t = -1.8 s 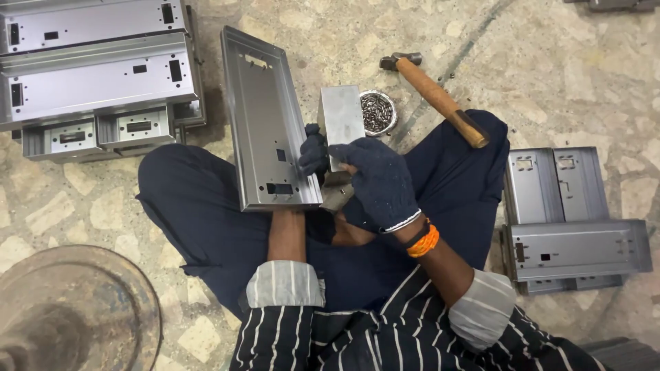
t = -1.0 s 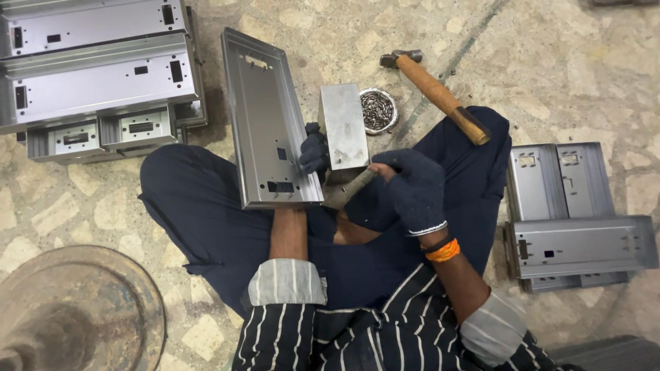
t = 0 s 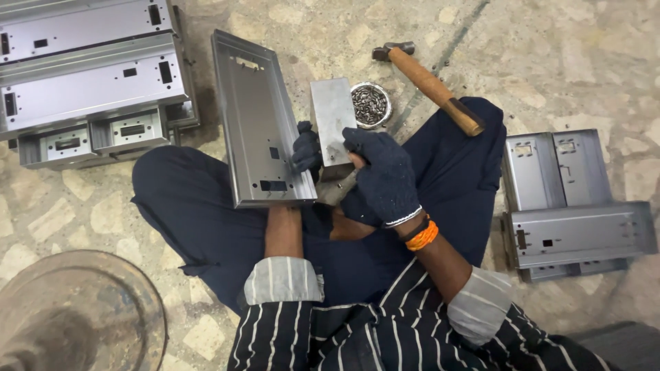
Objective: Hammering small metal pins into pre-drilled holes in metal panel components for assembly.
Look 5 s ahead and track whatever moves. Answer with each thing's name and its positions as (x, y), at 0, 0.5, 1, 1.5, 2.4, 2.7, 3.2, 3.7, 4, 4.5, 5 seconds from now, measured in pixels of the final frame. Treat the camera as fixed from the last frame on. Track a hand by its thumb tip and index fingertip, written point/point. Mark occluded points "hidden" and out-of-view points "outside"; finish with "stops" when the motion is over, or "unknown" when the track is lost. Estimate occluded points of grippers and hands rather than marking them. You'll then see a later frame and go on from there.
silver metal panel with cutouts: (261, 122) (266, 119) (255, 113) (298, 78) (320, 84) stops
left hand: (300, 127)/(295, 144) (290, 129)/(299, 142) (268, 125)/(295, 129) (259, 93)/(288, 98) (309, 104)/(294, 86) (310, 106)/(296, 90) stops
right hand: (353, 156)/(348, 134) (361, 181)/(359, 163) (327, 225)/(325, 196) (348, 210)/(364, 173) (366, 177)/(376, 154) (363, 177)/(371, 155) (362, 178)/(371, 155) (363, 178)/(371, 155) stops

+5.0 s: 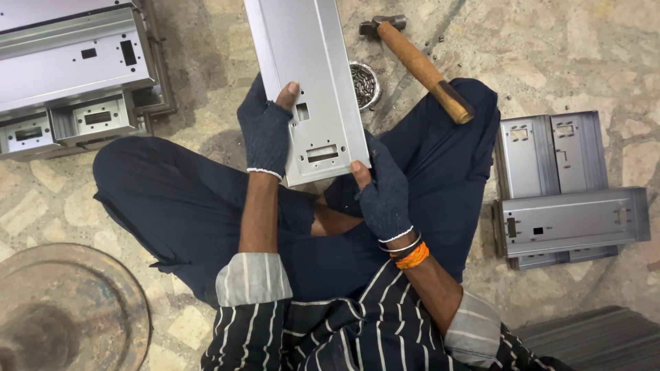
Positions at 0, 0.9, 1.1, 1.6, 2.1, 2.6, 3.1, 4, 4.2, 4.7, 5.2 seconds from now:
hammer with wooden handle: (416, 64) (409, 64) (406, 58) (423, 73) (413, 159) (399, 172) (391, 185) (387, 169) (526, 113) (429, 138) (398, 179)
left hand: (296, 85)/(282, 71) (291, 83)/(280, 64) (288, 82)/(280, 65) (291, 82)/(285, 69) (297, 84)/(290, 73) (299, 83)/(292, 73) (300, 84)/(293, 75) (301, 83)/(293, 76) (301, 82)/(293, 72) stops
right hand: (354, 160)/(362, 136) (397, 73)/(408, 45) (399, 61)/(406, 47) (407, 91)/(423, 58) (389, 191)/(408, 165) (377, 190)/(396, 172) (372, 192)/(390, 181) (360, 182)/(376, 156) (389, 175)/(419, 132) (372, 176)/(393, 146) (375, 187)/(392, 175)

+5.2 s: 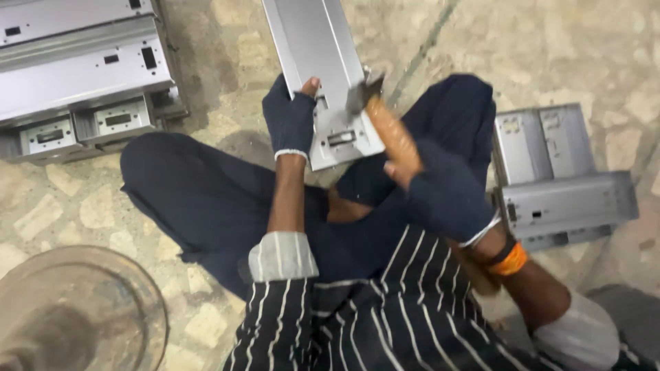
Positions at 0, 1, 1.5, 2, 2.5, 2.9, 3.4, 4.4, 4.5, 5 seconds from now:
silver metal panel with cutouts: (319, 64) (316, 67) (310, 71) (220, 81) (243, 65) (253, 67) stops
hammer with wooden handle: (407, 163) (408, 164) (424, 106) (384, 66) stops
left hand: (314, 80)/(306, 75) (316, 84)/(309, 77) (304, 85)/(300, 84) (299, 88)/(303, 82) (283, 96)/(299, 77) (264, 98)/(291, 68) (263, 106)/(290, 76) (262, 104)/(292, 75) stops
right hand: (389, 169)/(402, 159) (394, 165)/(401, 147) (402, 91)/(411, 101) (376, 73)/(372, 72) (342, 84)/(342, 70) (343, 85)/(340, 76) stops

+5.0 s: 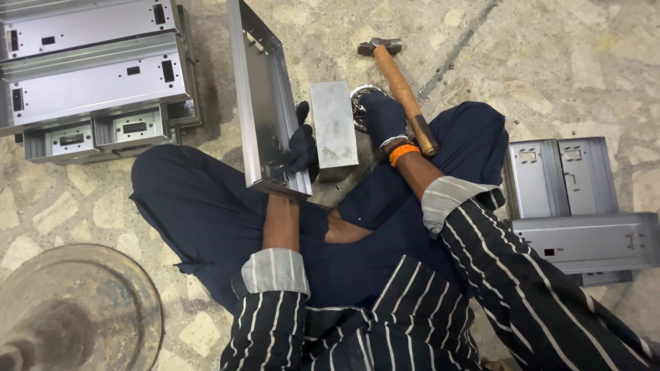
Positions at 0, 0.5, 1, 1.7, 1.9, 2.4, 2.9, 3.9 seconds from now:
right hand: (358, 109)/(358, 104) (356, 101)/(359, 96) (327, 159)/(322, 151) (338, 160)/(333, 145) (371, 148)/(374, 137) (382, 142)/(378, 133) (354, 132)/(353, 122) (359, 145)/(363, 125)

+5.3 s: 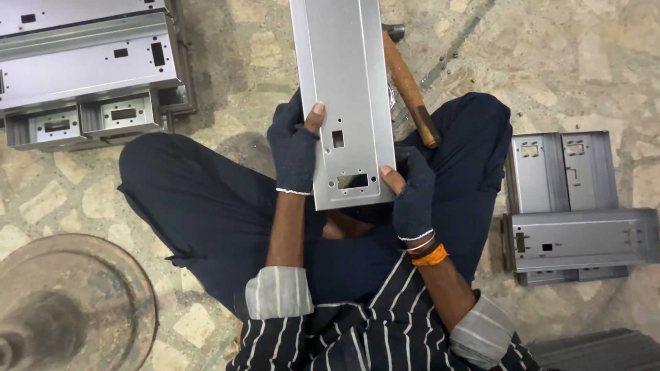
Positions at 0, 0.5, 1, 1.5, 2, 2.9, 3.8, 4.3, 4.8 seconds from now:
right hand: (384, 166)/(385, 160) (380, 157)/(384, 161) (378, 159)/(382, 158) (379, 158)/(382, 160) (381, 156)/(384, 160) (379, 154)/(383, 160) (377, 153)/(381, 158) (379, 153)/(383, 160) (400, 115)/(410, 110)

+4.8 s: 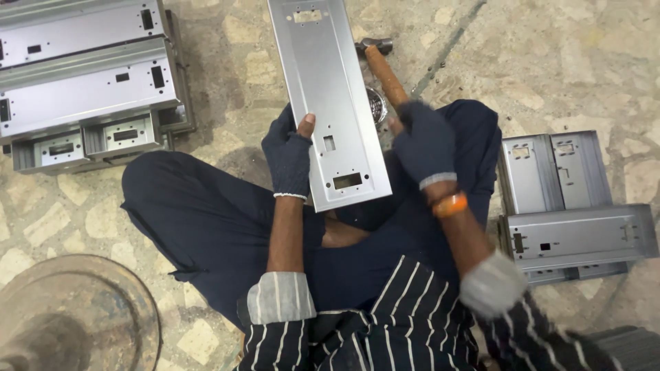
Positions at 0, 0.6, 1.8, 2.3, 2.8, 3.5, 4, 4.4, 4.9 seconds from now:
hammer with wooden handle: (395, 92) (407, 82) (436, 116) (401, 152) (394, 183) (403, 174) (444, 167) (401, 206) (392, 197)
right hand: (389, 119)/(398, 113) (397, 98)/(402, 76) (402, 145)/(420, 116) (381, 169)/(399, 159) (376, 183)/(390, 173) (384, 184)/(405, 176) (409, 197)/(425, 161) (388, 205)/(400, 184) (393, 195)/(411, 173)

